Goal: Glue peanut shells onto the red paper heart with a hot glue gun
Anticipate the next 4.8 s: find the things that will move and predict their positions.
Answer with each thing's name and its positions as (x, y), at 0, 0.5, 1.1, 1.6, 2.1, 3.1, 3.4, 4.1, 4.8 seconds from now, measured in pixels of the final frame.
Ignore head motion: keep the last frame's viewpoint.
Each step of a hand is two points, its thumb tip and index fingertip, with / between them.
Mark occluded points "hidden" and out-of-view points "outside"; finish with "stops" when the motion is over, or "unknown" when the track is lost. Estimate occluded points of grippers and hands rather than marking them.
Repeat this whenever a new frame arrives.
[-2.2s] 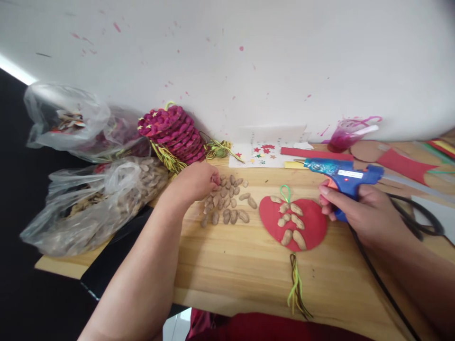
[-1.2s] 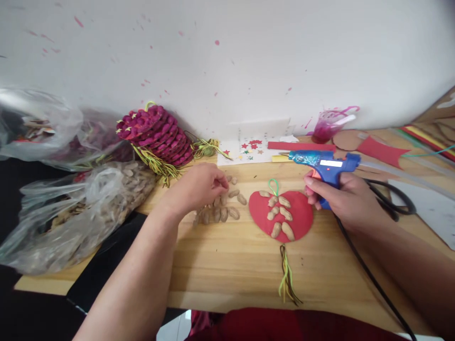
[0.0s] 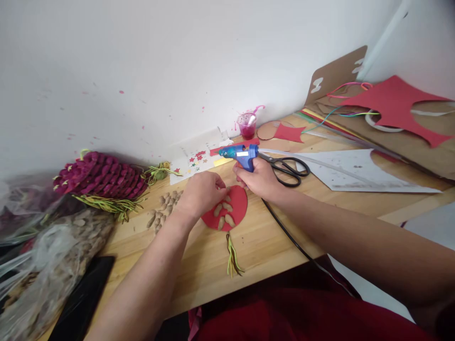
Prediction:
left hand: (226, 189)/(223, 190) (229, 188)/(227, 189) (220, 185)/(221, 188) (226, 189)/(227, 190) (226, 189)/(226, 191) (141, 183)/(145, 182) (143, 188)/(149, 185) (155, 196)/(158, 206) (156, 201)/(165, 203)

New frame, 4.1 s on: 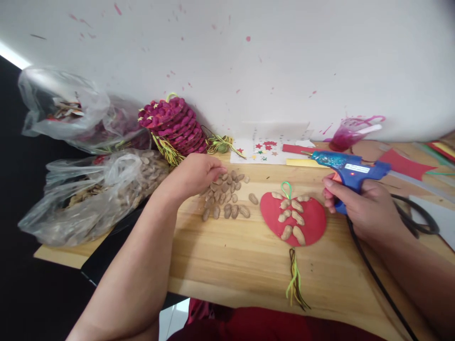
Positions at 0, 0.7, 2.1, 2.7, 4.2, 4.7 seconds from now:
tan peanut shell half: (277, 195) (277, 195) (277, 195) (274, 194) (254, 186) (254, 186)
left hand: (225, 169)/(220, 180) (221, 174)/(224, 179) (253, 179)/(251, 182) (275, 192)/(273, 194) (218, 191)/(225, 195) (229, 207)/(236, 204)

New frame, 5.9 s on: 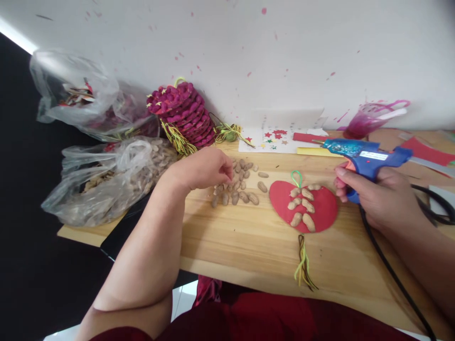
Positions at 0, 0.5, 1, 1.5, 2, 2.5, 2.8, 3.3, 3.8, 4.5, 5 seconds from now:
blue hot glue gun: (368, 158) (369, 158) (367, 157) (366, 157) (365, 156) (365, 156) (365, 156) (365, 157) (363, 155) (377, 152) (413, 172)
tan peanut shell half: (314, 187) (314, 187) (314, 187) (314, 187) (314, 187) (314, 187) (314, 187) (314, 187) (315, 187) (314, 180) (304, 148)
tan peanut shell half: (244, 197) (245, 197) (250, 186) (283, 184) (296, 186) stops
left hand: (227, 179)/(227, 182) (238, 194)/(245, 195) (240, 182)/(245, 183) (273, 179)/(275, 180) (287, 181)/(284, 182) (288, 181)/(284, 183) (287, 172)/(281, 175) (282, 171)/(282, 174) (312, 180)/(306, 182) (314, 181)/(308, 181) (309, 148)/(285, 158)
right hand: (333, 170)/(343, 174) (334, 170)/(342, 174) (334, 169)/(340, 175) (336, 168)/(343, 177) (334, 168)/(340, 177) (334, 168)/(342, 177) (334, 168)/(341, 177) (334, 169)/(343, 178) (337, 168)/(338, 174) (353, 161)/(348, 175) (390, 183)/(368, 202)

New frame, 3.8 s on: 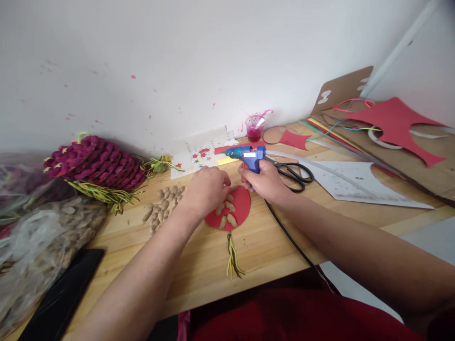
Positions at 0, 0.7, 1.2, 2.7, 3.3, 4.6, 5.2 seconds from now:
blue hot glue gun: (249, 155) (249, 153) (250, 167) (248, 172) stops
tan peanut shell half: (232, 189) (228, 184) (186, 171) (193, 178) stops
left hand: (226, 185)/(228, 186) (228, 185)/(227, 186) (184, 172)/(185, 180) (190, 178)/(193, 180) stops
right hand: (239, 169)/(242, 173) (238, 163)/(243, 174) (238, 179)/(243, 193) (236, 184)/(248, 204) (236, 185)/(238, 196) (237, 185)/(240, 195) (237, 184)/(242, 196)

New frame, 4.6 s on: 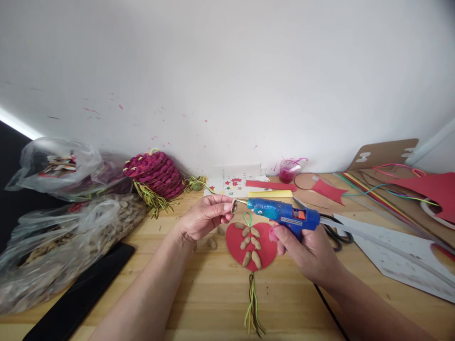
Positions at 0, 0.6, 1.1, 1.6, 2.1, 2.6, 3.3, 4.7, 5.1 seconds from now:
blue hot glue gun: (287, 215) (288, 215) (288, 214) (288, 215) (288, 217) (284, 222) (283, 222) (281, 222) (294, 201)
tan peanut shell half: (234, 206) (234, 205) (234, 205) (233, 205) (232, 201) (232, 200) (232, 201) (230, 201) (251, 221)
left hand: (233, 207)/(232, 207) (233, 206)/(232, 206) (232, 206)/(230, 207) (232, 205)/(229, 206) (230, 202)/(227, 206) (230, 201)/(228, 203) (230, 202)/(229, 202) (229, 201)/(227, 205) (249, 226)/(246, 221)
right hand: (274, 225)/(273, 236) (274, 223)/(275, 237) (274, 224)/(278, 239) (274, 224)/(277, 238) (274, 227)/(273, 238) (271, 232)/(278, 252) (270, 233)/(265, 239) (268, 230)/(275, 243) (285, 199)/(280, 209)

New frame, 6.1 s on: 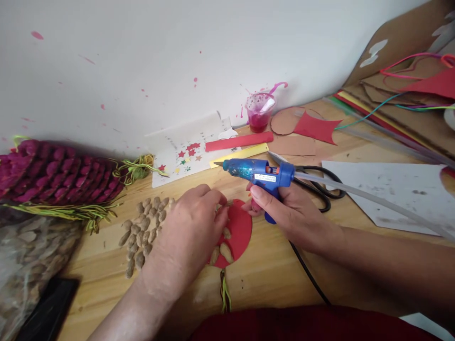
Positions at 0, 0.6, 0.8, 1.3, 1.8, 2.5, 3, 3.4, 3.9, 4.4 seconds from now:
left hand: (221, 206)/(224, 206) (221, 206)/(224, 208) (220, 206)/(223, 208) (220, 206)/(221, 213) (220, 204)/(222, 210) (220, 203)/(222, 204) (222, 203)/(226, 205) (222, 202)/(227, 205) (221, 203)/(227, 211) (204, 206)/(220, 199)

